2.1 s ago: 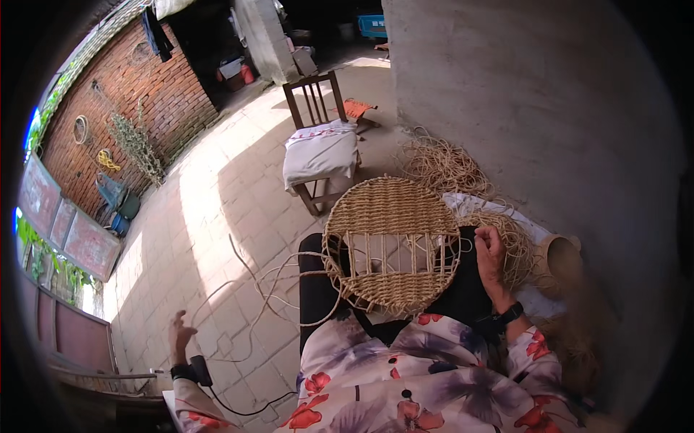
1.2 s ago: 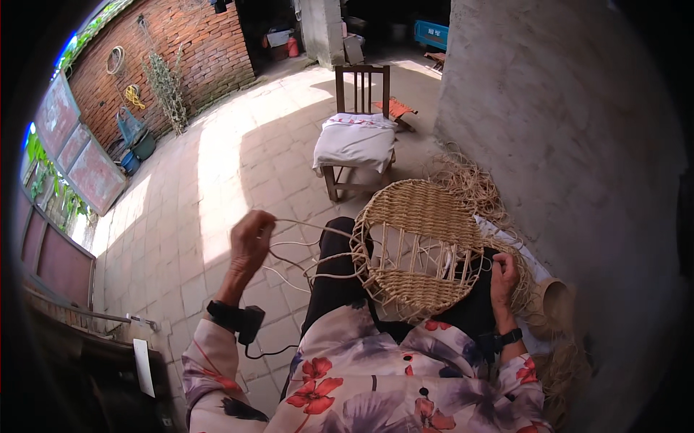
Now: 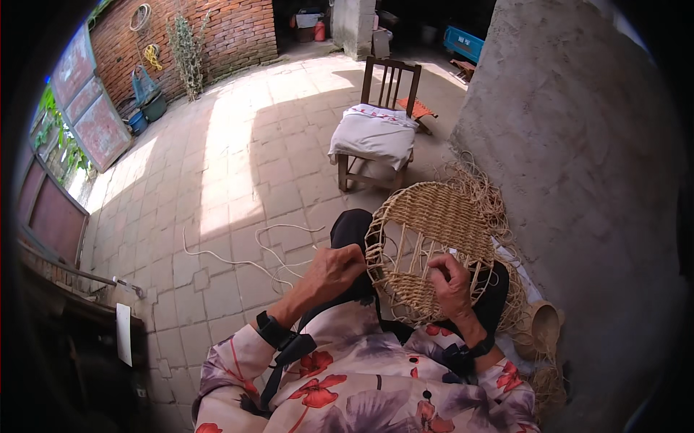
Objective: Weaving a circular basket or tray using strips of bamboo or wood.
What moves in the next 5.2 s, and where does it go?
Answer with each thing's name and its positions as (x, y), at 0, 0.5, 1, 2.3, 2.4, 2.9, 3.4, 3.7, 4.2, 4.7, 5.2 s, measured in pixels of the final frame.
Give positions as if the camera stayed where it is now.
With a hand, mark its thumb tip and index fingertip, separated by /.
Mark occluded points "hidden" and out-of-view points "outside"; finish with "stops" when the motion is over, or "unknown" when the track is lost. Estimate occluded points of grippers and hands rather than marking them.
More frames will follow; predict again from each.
long straw weaving strand: (276, 275) (296, 280) (310, 270) (411, 280) (423, 261) (395, 245) (419, 263) (440, 268) (428, 251) (446, 274) (454, 251)
left hand: (363, 266)/(359, 265) (378, 262)/(370, 260) (377, 264)/(382, 264) (393, 279)/(393, 274) (395, 282)/(397, 278) (397, 276)/(392, 274) (396, 287)/(401, 275) (415, 279)/(421, 274) (422, 279)/(418, 277) (419, 280)/(419, 278) (437, 282)/(430, 278)
right hand: (433, 271)/(429, 266) (411, 258)/(407, 250) (397, 263)/(397, 256) (452, 268)/(445, 274) (457, 266)/(454, 271) (406, 246)/(406, 239) (431, 274)/(433, 266) (453, 274)/(450, 274) (436, 250)/(436, 248) (467, 281)/(472, 276) (469, 258)/(466, 257)

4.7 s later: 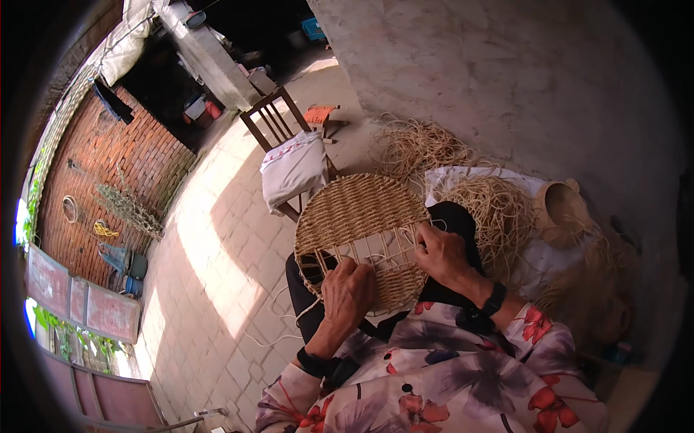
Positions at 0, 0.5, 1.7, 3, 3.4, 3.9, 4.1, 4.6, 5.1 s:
long straw weaving strand: (393, 254) (385, 230) (380, 251) (438, 240) (404, 247) (423, 254) (419, 258) (380, 252) (428, 258)
left hand: (369, 278)/(367, 276) (391, 265)/(384, 266) (389, 278)/(388, 273) (426, 255)/(422, 249) (395, 245)/(389, 245) (412, 258)/(407, 260) (413, 258)/(407, 260) (356, 244)/(355, 237) (362, 243)/(365, 240)
right hand: (421, 244)/(421, 236) (401, 227)/(399, 226) (390, 250)/(392, 238) (450, 236)/(453, 232) (414, 254)/(418, 248) (429, 265)/(433, 259) (425, 265)/(431, 261) (437, 263)/(440, 263) (447, 258)/(450, 254)

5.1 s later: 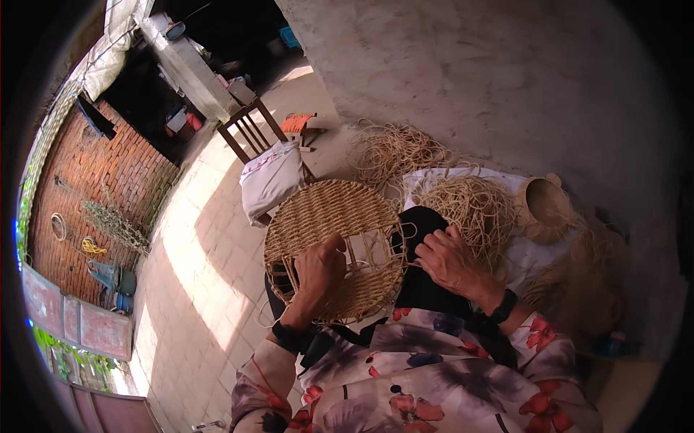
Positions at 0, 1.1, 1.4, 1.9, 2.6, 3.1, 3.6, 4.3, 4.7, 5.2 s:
long straw weaving strand: (403, 263) (401, 263) (423, 261) (399, 265) (425, 260) (442, 253) (428, 261) (405, 265) (408, 267) (387, 243)
left hand: (337, 251)/(340, 247) (332, 253)/(334, 253) (334, 255)/(335, 256) (337, 252)/(339, 255) (339, 257)/(337, 261) (340, 256)/(339, 260) (342, 257)/(343, 257) (360, 283)/(355, 278) (393, 279)/(390, 270) (391, 278)/(395, 266)
right hand: (423, 262)/(425, 257) (417, 269)/(419, 263) (450, 251)/(452, 250) (417, 267)/(417, 261) (451, 239)/(447, 231) (535, 218)/(538, 216) (452, 248)/(450, 237) (416, 265)/(422, 262) (418, 266)/(423, 262) (385, 239)/(391, 234)

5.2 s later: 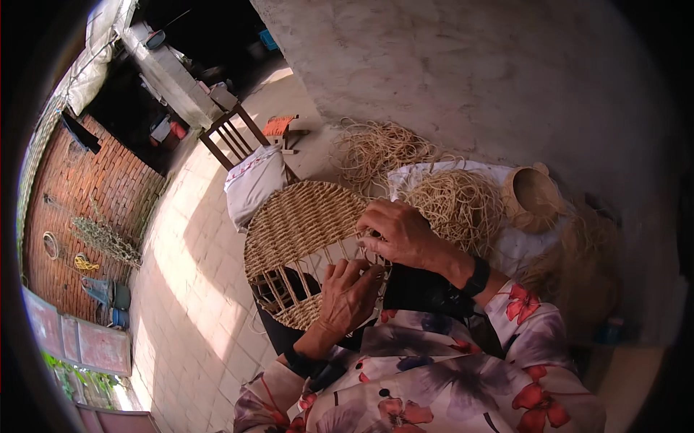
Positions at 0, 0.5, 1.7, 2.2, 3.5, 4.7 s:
long straw weaving strand: (369, 247) (404, 245) (402, 238) (422, 267) (388, 243) (389, 245)
left hand: (376, 282)/(379, 269) (376, 275)/(380, 262) (374, 278)/(382, 252) (387, 280)/(383, 276) (356, 278)/(352, 273) (356, 285)/(367, 279)
right hand: (366, 243)/(372, 237) (401, 272)/(389, 261) (394, 269)/(386, 261) (466, 259)/(479, 259) (435, 270)/(442, 264) (392, 278)/(381, 253)

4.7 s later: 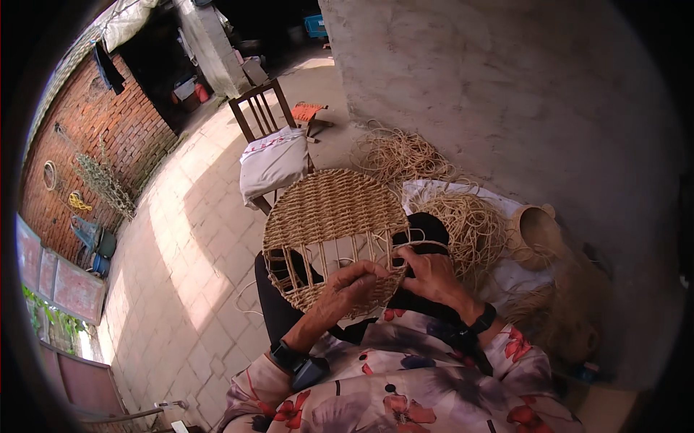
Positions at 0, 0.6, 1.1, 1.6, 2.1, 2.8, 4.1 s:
long straw weaving strand: (410, 247) (372, 262) (358, 265) (359, 257) (377, 253) (334, 256) (341, 261)
left hand: (375, 278)/(386, 274) (342, 272)/(350, 263) (325, 275)/(330, 275) (353, 231)/(356, 226) (369, 264)/(372, 252) (302, 258)/(299, 255) (329, 268)/(329, 256)
right hand: (403, 280)/(398, 253) (414, 279)/(402, 263) (399, 282)/(385, 267) (376, 303)/(368, 275) (375, 296)/(368, 276) (350, 300)/(344, 277) (345, 304)/(340, 281)

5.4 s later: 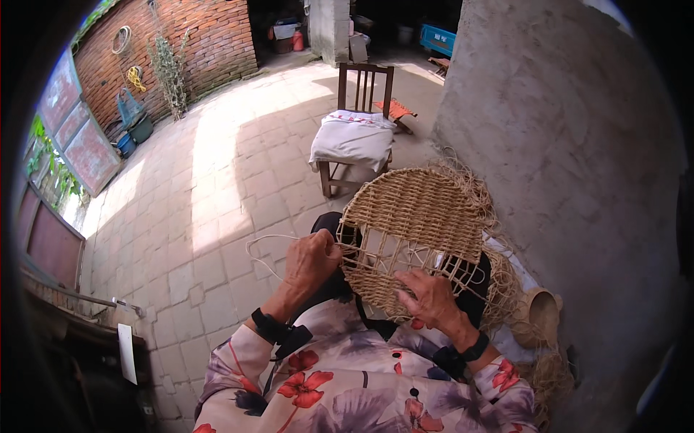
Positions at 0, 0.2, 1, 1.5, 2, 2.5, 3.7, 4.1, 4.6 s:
long straw weaving strand: (358, 255) (353, 255) (372, 247) (374, 251) (380, 255) (326, 250) (327, 243) (324, 260) (264, 256)
left hand: (334, 246)/(328, 247) (329, 251)/(328, 247) (371, 234)/(374, 231) (368, 242)/(368, 239) (367, 242)/(374, 232) (294, 241)/(289, 228) (296, 241)/(293, 243) (315, 246)/(312, 234) (182, 252)/(178, 245)
right hand: (400, 295)/(398, 274) (394, 290)/(388, 270) (367, 291)/(374, 269) (365, 292)/(372, 271) (413, 278)/(404, 263) (404, 282)/(397, 266) (414, 282)/(407, 272) stops

